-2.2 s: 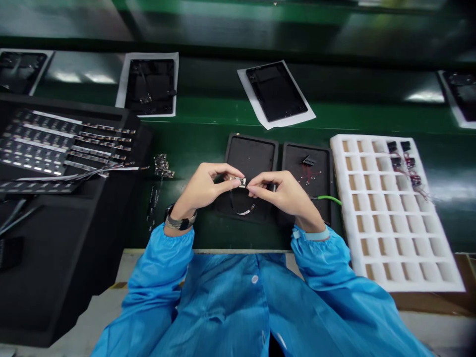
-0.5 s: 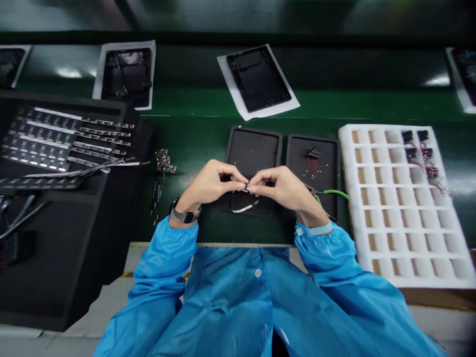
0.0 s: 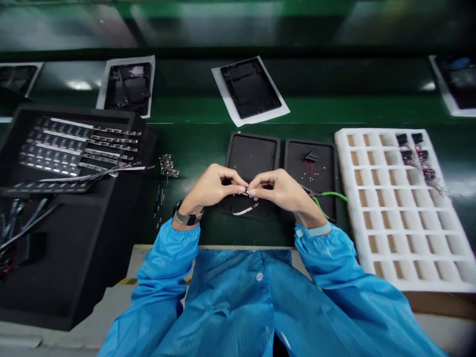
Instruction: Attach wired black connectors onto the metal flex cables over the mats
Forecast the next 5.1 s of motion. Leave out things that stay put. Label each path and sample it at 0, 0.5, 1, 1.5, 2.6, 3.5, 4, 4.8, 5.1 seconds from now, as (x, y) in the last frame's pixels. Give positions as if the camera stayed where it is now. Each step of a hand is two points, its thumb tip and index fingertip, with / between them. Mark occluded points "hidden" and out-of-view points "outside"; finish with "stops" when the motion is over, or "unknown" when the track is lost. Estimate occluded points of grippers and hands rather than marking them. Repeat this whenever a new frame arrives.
flex cable with small metal board: (241, 201) (266, 183) (300, 45) (238, 92) (147, 93) stops
flex cable with small metal board: hidden hidden hidden hidden hidden hidden hidden (175, 200) (189, 212)
left hand: (248, 190)/(248, 188) (260, 152)/(272, 144) (280, 56)/(286, 43) (233, 98)/(231, 95) (172, 206)/(175, 203) (169, 202)/(170, 200) (166, 176)/(167, 163) (175, 178)/(182, 175) (178, 189)/(181, 191)
right hand: (247, 194)/(249, 195) (305, 146)/(302, 146) (312, 143)/(305, 143) (325, 141)/(317, 141) (324, 158)/(321, 152) (324, 163)/(320, 155) (276, 171)/(277, 175) (246, 188)/(249, 189) (247, 186)/(249, 187)

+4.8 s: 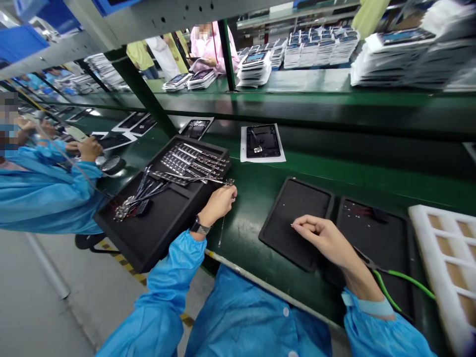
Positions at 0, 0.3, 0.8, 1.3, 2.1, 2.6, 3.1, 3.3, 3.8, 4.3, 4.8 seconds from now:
flex cable with small metal board: (224, 216) (240, 226) (293, 174) (309, 195) (310, 200) (312, 206) (309, 202) (288, 173) (277, 171) (275, 184) (289, 215)
left hand: (231, 199)/(236, 198) (239, 205)/(241, 207) (284, 184)/(267, 180) (302, 206)/(296, 205) (307, 210)/(298, 211) (307, 213)/(295, 215) (302, 208)/(292, 209) (277, 185)/(272, 187) (270, 181)/(265, 184) (273, 184)/(268, 184) (288, 205)/(290, 198)
right hand: (293, 225)/(293, 230) (294, 224)/(294, 227) (304, 217)/(304, 219) (304, 212)/(302, 216) (303, 215)/(300, 219) (302, 218)/(301, 221) (305, 216)/(302, 215) (309, 213)/(305, 210) (284, 206)/(286, 209) (307, 208)/(309, 210) (306, 216)/(306, 221)

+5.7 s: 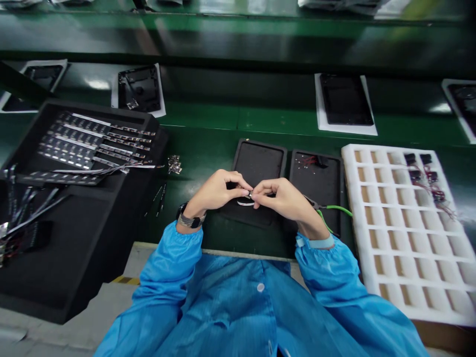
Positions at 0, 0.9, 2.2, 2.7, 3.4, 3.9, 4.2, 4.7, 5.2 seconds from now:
flex cable with small metal board: (245, 199) (256, 204) hidden (373, 90) stops
right hand: (252, 198)/(252, 200) (259, 193)/(257, 191) (321, 168)/(325, 160) (329, 177)/(323, 186) (301, 164)/(292, 169) (296, 167)/(283, 170) (289, 171)/(281, 169) (290, 170)/(283, 166) (286, 171)/(282, 175)

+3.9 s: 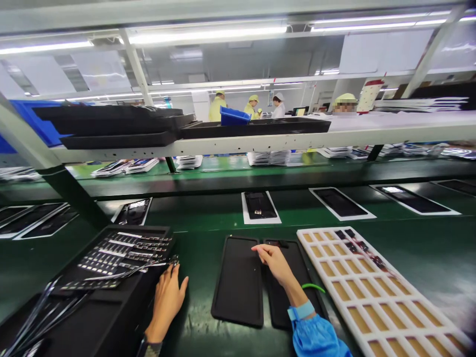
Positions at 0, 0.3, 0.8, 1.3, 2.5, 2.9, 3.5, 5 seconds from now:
flex cable with small metal board: hidden hidden (179, 267) (178, 269) (229, 236) (243, 248) (243, 249) (245, 253)
left hand: (181, 276)/(178, 267) (178, 274)/(178, 265) (177, 272)/(178, 263) (179, 273)/(178, 261) (226, 244)/(222, 242) (239, 254)/(235, 254) (239, 255)/(235, 258) (240, 258)/(235, 262)
right hand: (255, 248)/(252, 254) (253, 252)/(252, 254) (253, 251)/(252, 251) (250, 252)/(251, 258) (241, 261)/(242, 266) stops

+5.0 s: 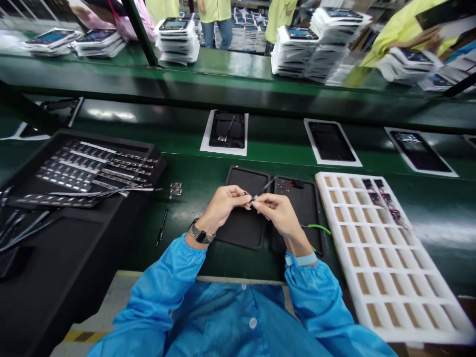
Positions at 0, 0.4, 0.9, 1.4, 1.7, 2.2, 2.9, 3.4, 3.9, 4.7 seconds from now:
flex cable with small metal board: (260, 192) (260, 191) (236, 167) (238, 168) (231, 165) (227, 171) (231, 206) (239, 215) (238, 221) (239, 225)
left hand: (256, 198)/(246, 199) (255, 199)/(245, 199) (223, 175)/(219, 176) (218, 173)/(216, 173) (211, 171)/(208, 171) (210, 170)/(207, 169) (229, 189)/(229, 181) (243, 200)/(241, 193) (245, 203)/(246, 200) (243, 208)/(244, 207)
right hand: (252, 204)/(253, 207) (252, 204)/(252, 206) (269, 195)/(266, 195) (263, 199)/(262, 202) (254, 190)/(255, 193) (250, 191)/(253, 190) (255, 197)/(254, 197) (253, 198)/(253, 200) (246, 205)/(246, 210) (242, 210)/(245, 214)

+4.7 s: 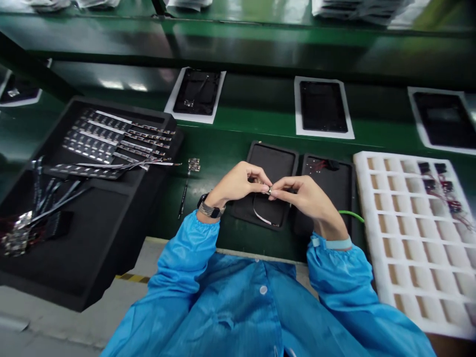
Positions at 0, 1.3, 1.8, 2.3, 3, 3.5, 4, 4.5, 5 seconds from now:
flex cable with small metal board: (260, 206) (358, 94) (300, 109) (271, 105) stops
bundle of metal flex cables: (37, 210) (37, 210) (37, 210) (37, 210) (22, 212) (31, 231) (39, 226) (17, 235) (19, 235)
block of black wired connectors: (59, 224) (59, 224) (59, 224) (59, 224) (59, 224) (84, 227) (82, 227) (78, 229) (76, 232)
left hand: (270, 190)/(270, 189) (378, 88)/(393, 74) (333, 109)/(325, 109) (172, 172)/(174, 162) (67, 231)/(74, 207) (58, 246)/(51, 239) (55, 252)/(58, 240) (41, 256)/(49, 254) (31, 258)/(46, 251)
right hand: (269, 193)/(271, 196) (378, 214)/(373, 193) (371, 209)/(373, 193) unknown

